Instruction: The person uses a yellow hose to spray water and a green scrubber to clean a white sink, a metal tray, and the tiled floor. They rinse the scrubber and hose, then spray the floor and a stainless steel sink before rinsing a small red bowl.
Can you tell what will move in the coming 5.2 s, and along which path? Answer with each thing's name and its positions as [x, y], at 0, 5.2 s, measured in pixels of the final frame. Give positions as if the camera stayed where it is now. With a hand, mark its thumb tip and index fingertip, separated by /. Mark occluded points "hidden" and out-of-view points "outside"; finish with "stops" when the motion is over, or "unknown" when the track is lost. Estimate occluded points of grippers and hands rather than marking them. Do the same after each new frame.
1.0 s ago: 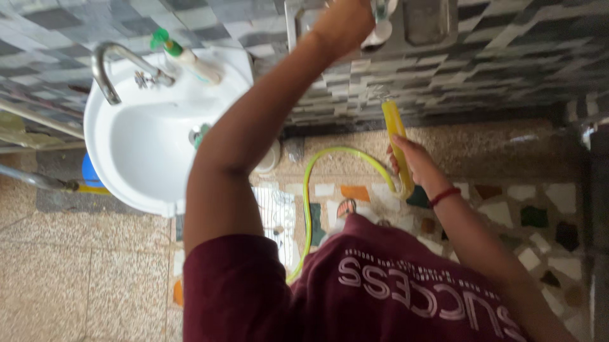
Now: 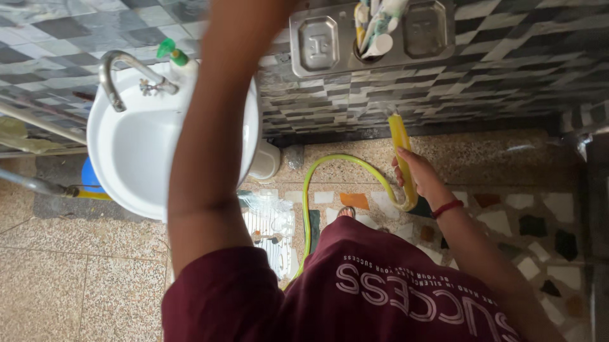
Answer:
yellow hose: [366, 165] [314, 197]
right hand: [401, 149]/[396, 165] [339, 130]/[341, 147]

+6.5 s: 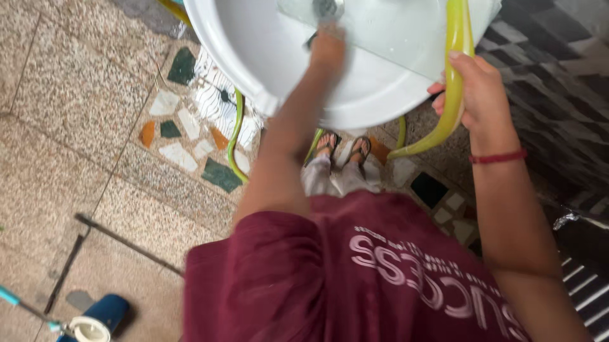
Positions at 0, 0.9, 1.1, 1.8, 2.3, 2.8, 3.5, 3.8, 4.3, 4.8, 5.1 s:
yellow hose: [449, 119] [448, 125] [444, 122] [443, 121] [444, 123] [444, 125] [461, 125] [473, 120] [454, 120] [445, 124] [438, 120]
green scrubber: [312, 41] [331, 21] [416, 25] hidden hidden hidden [387, 27] [353, 16] [451, 38] [333, 55] [344, 54]
clear glass shelf: [400, 33] [403, 31] [377, 25] [388, 30] [391, 34] [397, 36] [387, 16] [404, 26] [400, 26] [406, 44] [408, 44]
left hand: [338, 51]/[340, 41] outside [416, 46]/[418, 18] [453, 51]/[461, 11] [360, 10]/outside outside [376, 30]/[398, 7] [390, 11]/outside [464, 50]/[473, 15] [373, 17]/[372, 5] [392, 23]/outside
right hand: [455, 55]/[445, 66] [445, 79]/[438, 91] [442, 74]/[437, 84] [462, 67]/[441, 85] [456, 69]/[439, 93] [457, 68]/[440, 92] [490, 27]/[458, 59] [521, 19]/[472, 39] [477, 57]/[462, 64] [468, 75]/[448, 84] [462, 66]/[444, 78]

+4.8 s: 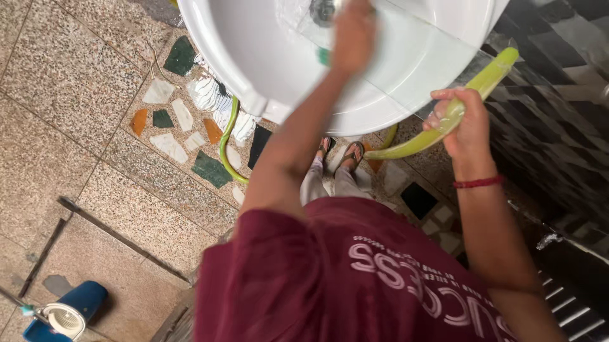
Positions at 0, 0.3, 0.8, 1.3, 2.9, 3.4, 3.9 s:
yellow hose: [433, 136] [427, 132] [421, 131] [422, 154] [450, 197] [447, 178] [445, 170]
green scrubber: [326, 57] [337, 57] [431, 52] [300, 38] stops
clear glass shelf: [400, 52] [401, 52] [386, 38] [403, 59] hidden hidden hidden
left hand: [369, 20]/[369, 8] [388, 28]/outside [434, 79]/[441, 40] [358, 56]/[343, 41] unknown
right hand: [459, 89]/[439, 96] [454, 79]/[435, 90] [451, 77]/[436, 83] [470, 110]/[454, 113] [495, 191]/[465, 201] [502, 183]/[470, 197] [496, 179]/[465, 185]

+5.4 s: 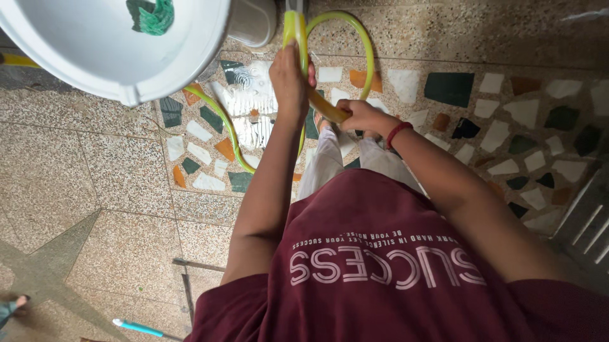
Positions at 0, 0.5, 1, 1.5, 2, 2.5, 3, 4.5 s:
yellow hose: [328, 109] [353, 96] [397, 70] [375, 78] [372, 70] [409, 68] [433, 76] [360, 71]
left hand: [289, 43]/[304, 57] [340, 17]/[348, 34] [461, 21]/[468, 41] [433, 60]/[433, 64] [319, 53]/[327, 68] [370, 50]/[373, 67] [434, 43]/[429, 63] [281, 63]/[290, 73]
right hand: [342, 128]/[339, 119] [360, 117]/[357, 105] [457, 141]/[458, 134] [450, 157]/[449, 152] [368, 144]/[375, 142] [391, 144]/[400, 141] [414, 147]/[416, 146] [344, 136]/[347, 131]

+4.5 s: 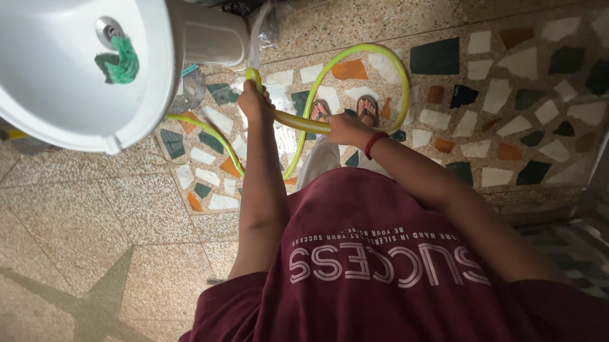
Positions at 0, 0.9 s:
yellow hose: [328, 66] [379, 50]
left hand: [250, 79]/[261, 86] [356, 41]/[363, 56]
right hand: [328, 134]/[331, 128] [380, 135]/[385, 123]

